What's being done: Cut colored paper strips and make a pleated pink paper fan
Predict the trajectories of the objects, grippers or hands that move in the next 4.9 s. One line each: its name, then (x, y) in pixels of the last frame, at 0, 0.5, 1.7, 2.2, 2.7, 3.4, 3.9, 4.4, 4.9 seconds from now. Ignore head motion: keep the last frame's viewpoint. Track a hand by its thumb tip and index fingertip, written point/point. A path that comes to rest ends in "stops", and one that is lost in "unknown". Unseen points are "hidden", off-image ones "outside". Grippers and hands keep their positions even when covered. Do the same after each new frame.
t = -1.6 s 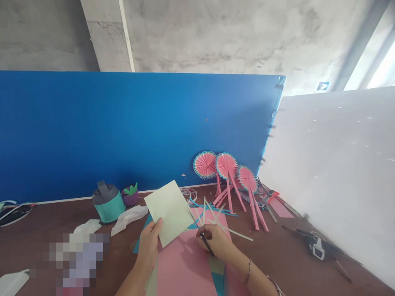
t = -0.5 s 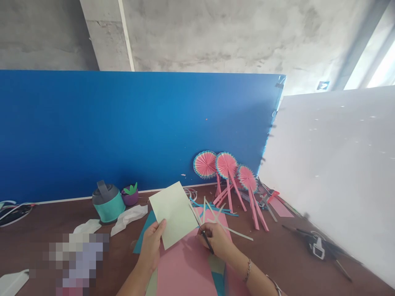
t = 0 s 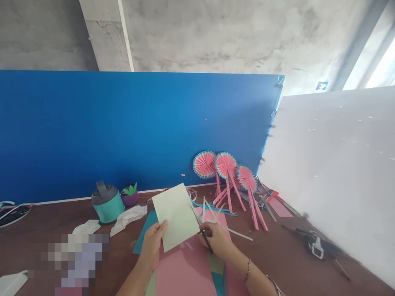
pale green paper sheet: (176, 216) (177, 217) (181, 219) (184, 222) (185, 223) (186, 225) (186, 227) stops
black-handled scissors: (202, 230) (203, 230) hidden (205, 227) (205, 227) (206, 225) stops
left hand: (169, 220)/(174, 219) (170, 221)/(174, 220) (175, 223)/(179, 223) (177, 224)/(181, 225) (177, 225)/(182, 225) (178, 227)/(183, 228) (181, 229)/(185, 227) (181, 229)/(185, 229) (181, 230)/(187, 231)

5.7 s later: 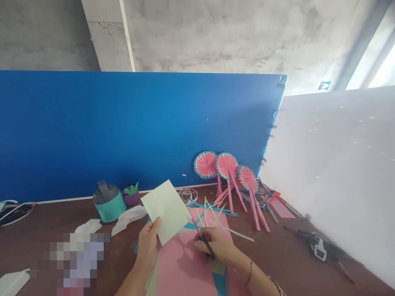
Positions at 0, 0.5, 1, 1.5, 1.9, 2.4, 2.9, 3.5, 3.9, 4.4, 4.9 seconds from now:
pale green paper sheet: (166, 211) (168, 213) (169, 213) (169, 213) (168, 213) (170, 214) (173, 216) (174, 216) (177, 217) (177, 217) (180, 219)
left hand: (163, 218)/(166, 214) (165, 218)/(168, 216) (164, 219)/(168, 216) (166, 219)/(168, 217) (166, 219)/(168, 216) (166, 220)/(169, 217) (170, 220)/(172, 217) (170, 221)/(172, 218) (173, 221)/(175, 219) (172, 221)/(176, 219) (174, 222)/(178, 220)
right hand: (198, 247)/(198, 245) (197, 246)/(196, 246) (197, 246)/(196, 246) (198, 245)/(197, 246) (198, 244)/(198, 246) (196, 244)/(197, 243) (198, 242)/(197, 241) (198, 242)/(198, 240) (198, 240)/(198, 238) (200, 240)/(198, 236) (207, 243)/(199, 237)

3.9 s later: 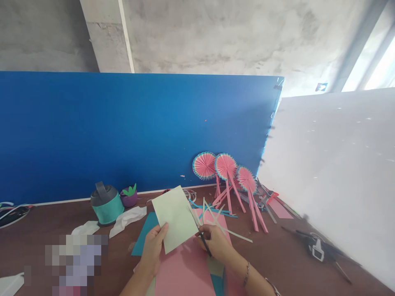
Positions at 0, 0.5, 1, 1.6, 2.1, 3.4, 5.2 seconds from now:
pale green paper sheet: (175, 219) (175, 219) (178, 220) (180, 222) (180, 222) (185, 227) (188, 232)
left hand: (171, 223)/(173, 220) (170, 222)/(174, 220) (172, 224)/(177, 221) (175, 226)/(179, 225) (175, 226)/(179, 225) (180, 228)/(184, 228) (183, 232)/(188, 232)
right hand: (197, 241)/(196, 239) (198, 241)/(196, 237) (205, 244)/(197, 238) (202, 239)/(197, 236) (203, 240)/(198, 237) (201, 236)/(196, 231) unknown

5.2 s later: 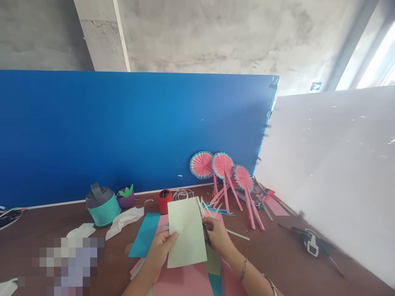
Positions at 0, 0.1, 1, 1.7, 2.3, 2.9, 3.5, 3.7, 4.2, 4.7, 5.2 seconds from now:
pale green paper sheet: (186, 232) (186, 233) (144, 228) (140, 238) stops
pink paper sheet: (181, 279) (181, 279) (181, 279) (181, 279) (181, 279) (181, 279) (181, 279) (175, 270) (173, 267) (168, 269) (163, 272)
left hand: (180, 232)/(186, 232) (181, 232)/(186, 232) (133, 232)/(129, 219) (166, 262)/(164, 236) (175, 262)/(175, 240) (177, 268)/(175, 246) (171, 265)/(173, 242) (171, 266)/(167, 238) (161, 257)/(167, 239) (157, 248)/(162, 245) (165, 260)/(171, 243)

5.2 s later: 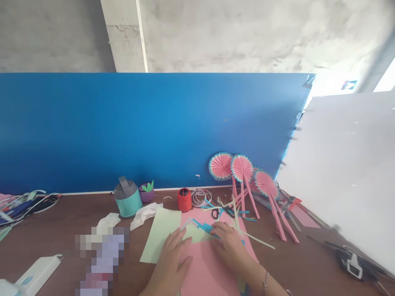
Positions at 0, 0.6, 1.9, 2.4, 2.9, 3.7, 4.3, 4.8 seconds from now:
pink paper sheet: (207, 271) (211, 271) (211, 271) (211, 271) (211, 271) (211, 271) (211, 271) (220, 282)
thin white tape roll: (200, 198) (200, 197) (202, 197) (202, 219) (196, 237) (198, 230) (201, 243) (224, 216)
left hand: (188, 258)/(193, 242) (202, 287)/(205, 260) (199, 285)/(203, 261) (185, 251)/(187, 238) (190, 254)/(185, 251) (175, 239)/(182, 248) (180, 236)/(181, 251) (181, 257)/(186, 261)
right hand: (219, 240)/(211, 239) (204, 202)/(199, 201) (209, 195)/(207, 198) (213, 215)/(212, 219) (206, 234)/(204, 239) (212, 232)/(208, 235) (214, 242)/(211, 248) (236, 212)/(232, 218)

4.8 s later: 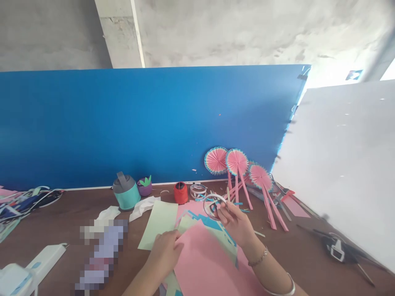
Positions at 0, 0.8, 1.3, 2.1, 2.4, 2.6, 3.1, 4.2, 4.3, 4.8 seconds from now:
pink paper sheet: (207, 263) (189, 274) stops
thin white tape roll: (215, 206) (197, 233) (216, 231) (223, 237) (223, 236) (223, 235) (223, 235) (274, 223) stops
strip of white tape: hidden (185, 230) (182, 228) (191, 241) (192, 242) (192, 242) (192, 242) (176, 223) (178, 228) (188, 235)
left hand: (176, 244)/(180, 247) (181, 224)/(176, 242) (154, 221)/(149, 234) (166, 234)/(161, 243) (165, 235)/(164, 244) (165, 234)/(164, 244) (165, 234)/(164, 244) (155, 231)/(156, 235) (158, 233)/(160, 238) (158, 222)/(156, 231)
right hand: (227, 202)/(223, 207) (210, 231)/(207, 240) (209, 230)/(211, 242) (229, 246)/(234, 259) (229, 246)/(229, 261) (230, 245)/(226, 257) (230, 247)/(223, 254) (258, 223)/(253, 206) (243, 227)/(236, 203) (219, 242)/(217, 244)

